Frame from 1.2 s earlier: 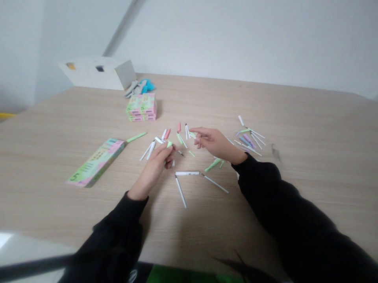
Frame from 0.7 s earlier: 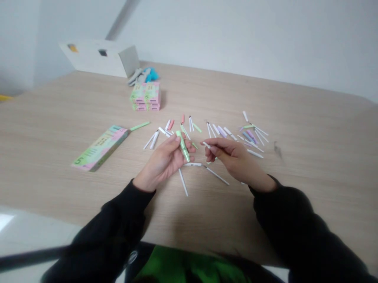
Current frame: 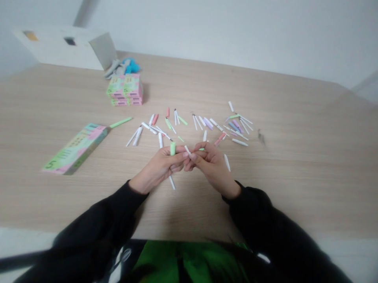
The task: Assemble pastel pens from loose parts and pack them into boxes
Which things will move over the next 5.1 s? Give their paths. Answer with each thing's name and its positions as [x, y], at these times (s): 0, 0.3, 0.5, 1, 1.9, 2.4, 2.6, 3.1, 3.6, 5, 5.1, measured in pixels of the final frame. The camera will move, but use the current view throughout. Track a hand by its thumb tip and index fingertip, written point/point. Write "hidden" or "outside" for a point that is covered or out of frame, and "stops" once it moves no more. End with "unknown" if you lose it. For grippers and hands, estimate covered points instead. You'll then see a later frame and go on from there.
green pen barrel: [172, 149] [170, 144] [155, 136] [166, 143] [165, 144] [149, 134] [152, 137] [151, 138] [155, 142] [170, 153] [170, 154]
small white pen plunger: [188, 152] [181, 143] [164, 130] [178, 141] [177, 142] [162, 134] [165, 137] [166, 137] [174, 142] [186, 155] [186, 154]
left hand: [193, 154]/[190, 160] [186, 147]/[183, 149] [173, 137]/[170, 140] [182, 147]/[176, 149] [182, 143]/[176, 151] [163, 137]/[159, 141] [166, 139]/[165, 143] [167, 138]/[166, 148] [174, 141]/[174, 154] [185, 154]/[186, 164] [184, 154]/[185, 164]
right hand: [190, 155]/[194, 152] [207, 144]/[209, 144] [231, 136]/[232, 130] [226, 142]/[220, 135] [233, 136]/[236, 127] [240, 133]/[239, 127] [236, 124]/[232, 121] [208, 110]/[211, 107] [208, 115]/[200, 110] [197, 148]/[194, 146] [198, 149]/[195, 147]

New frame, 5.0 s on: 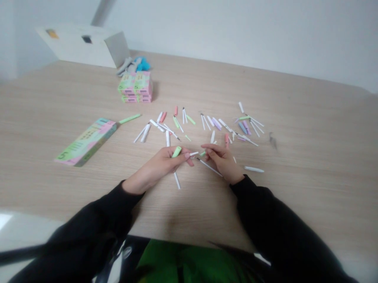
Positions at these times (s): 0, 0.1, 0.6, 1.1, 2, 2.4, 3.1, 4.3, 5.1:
green pen barrel: [177, 152] [176, 152] [178, 155] [181, 158] [179, 157] [180, 155] [180, 157] [137, 134] [145, 143]
small white pen plunger: [194, 154] [193, 154] [195, 157] [196, 162] [195, 158] [198, 158] [198, 161] [215, 153] [206, 162]
white tapered pen grip: [255, 169] [255, 169] [255, 169] [255, 169] [255, 169] [254, 158] [246, 159] stops
left hand: [192, 154]/[192, 164] [192, 154]/[192, 164] [193, 156]/[193, 166] [198, 162]/[198, 171] [193, 158]/[189, 168] [197, 157]/[193, 169] [198, 161]/[195, 170] [149, 136]/[149, 143] [170, 137]/[164, 146]
right hand: [205, 148]/[202, 146] [205, 149]/[203, 147] [202, 156]/[202, 156] [196, 162]/[198, 162] [252, 169]/[253, 160] [249, 158]/[251, 160] [200, 162]/[190, 159] [212, 155]/[212, 151] [207, 163]/[204, 160]

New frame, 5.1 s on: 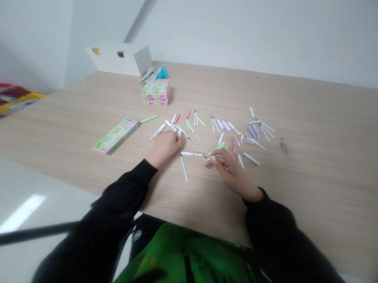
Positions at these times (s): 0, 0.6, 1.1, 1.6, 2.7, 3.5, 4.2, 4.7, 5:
small white pen plunger: [213, 159] [215, 159] [223, 152] [233, 138] [213, 148] hidden hidden hidden hidden
white pen barrel with clip: [160, 130] [162, 127] [173, 121] [205, 155] [204, 158] [184, 138] [182, 135] [182, 136] [185, 139]
white ink refill: [213, 124] [213, 124] [213, 124] [213, 124] [213, 124] [213, 124] [212, 122] [206, 118] [197, 111]
white ink refill: [216, 124] [216, 124] [216, 124] [216, 124] [216, 124] [216, 124] [214, 123] [208, 118] [200, 110]
left hand: [181, 135]/[176, 144] [166, 131]/[159, 132] [176, 127]/[179, 129] [205, 159]/[209, 166] [206, 159]/[208, 169] [186, 139]/[193, 139] [184, 137]/[189, 139] [183, 137]/[187, 142] [185, 141]/[189, 148]
right hand: [213, 160]/[211, 157] [214, 162]/[213, 158] [221, 154]/[222, 151] [228, 138]/[234, 137] [212, 149]/[212, 148] [233, 143]/[230, 141] [213, 124]/[216, 122] unknown

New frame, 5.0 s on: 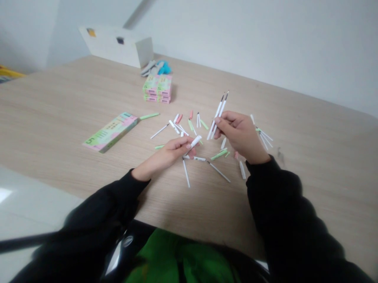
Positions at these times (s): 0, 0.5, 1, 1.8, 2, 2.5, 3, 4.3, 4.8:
white pen barrel with clip: [194, 144] [196, 147] [187, 144] [155, 132] [152, 133] [153, 138] hidden hidden hidden
white pen barrel with clip: [183, 139] [183, 139] [183, 139] [183, 139] [183, 139] [182, 140] [192, 141] [206, 163] [203, 164]
white ink refill: [216, 117] [215, 121] [193, 131] [158, 111] [154, 110] [156, 115] [177, 129] [188, 157] [190, 156]
white ink refill: [219, 116] [220, 120] [199, 136] [195, 123] [191, 126] [198, 131] [211, 139] [280, 144] [222, 155]
left hand: [193, 145]/[196, 152] [196, 148]/[200, 152] [195, 141]/[193, 155] [164, 114]/[160, 132] [159, 111]/[158, 130] [166, 123]/[156, 135] [183, 133]/[178, 151] [201, 165]/[205, 169] [203, 164]/[204, 169]
right hand: [212, 117]/[215, 129] [211, 122]/[213, 131] [191, 141]/[197, 149] [196, 130]/[192, 132] [191, 131]/[190, 134] [181, 139]/[185, 141] [194, 145]/[195, 153] [277, 136]/[249, 150] [210, 155]/[204, 161]

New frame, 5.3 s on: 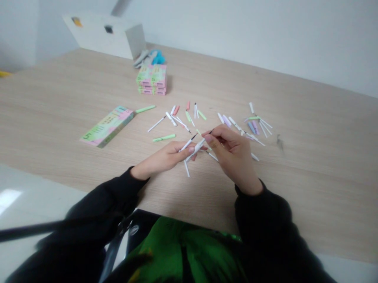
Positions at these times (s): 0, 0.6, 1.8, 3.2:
white ink refill: [205, 138] [196, 131] [201, 133] hidden
white tapered pen grip: [225, 131] [225, 131] [232, 112] [208, 130]
left hand: [199, 147]/[195, 161] [193, 142]/[194, 153] [195, 144]/[193, 157] [197, 148]/[192, 162]
right hand: [206, 134]/[207, 144] [244, 140]/[240, 138] [228, 110]/[227, 123] [203, 133]/[206, 143]

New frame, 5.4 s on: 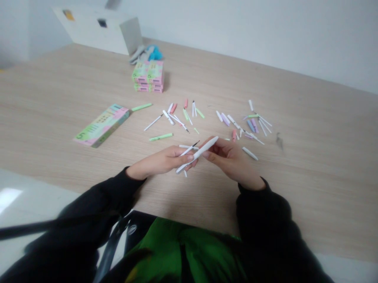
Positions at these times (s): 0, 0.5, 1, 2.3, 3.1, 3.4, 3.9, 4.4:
white pen barrel with clip: [188, 162] [188, 162] [188, 162] [185, 156] [189, 160] [189, 160] [194, 155] [190, 157]
white tapered pen grip: [209, 144] [209, 144] [209, 146] [201, 137] [204, 148] [204, 149] hidden hidden
white tapered pen grip: [250, 153] [250, 153] [250, 153] [248, 152] [220, 138] [221, 138] [205, 145] [193, 148]
left hand: [198, 157]/[190, 169] [198, 157]/[191, 169] [198, 158]/[190, 170] [195, 149]/[186, 163] [197, 155]/[191, 167] [197, 155]/[192, 166] [197, 156]/[193, 164] [197, 161]/[201, 148]

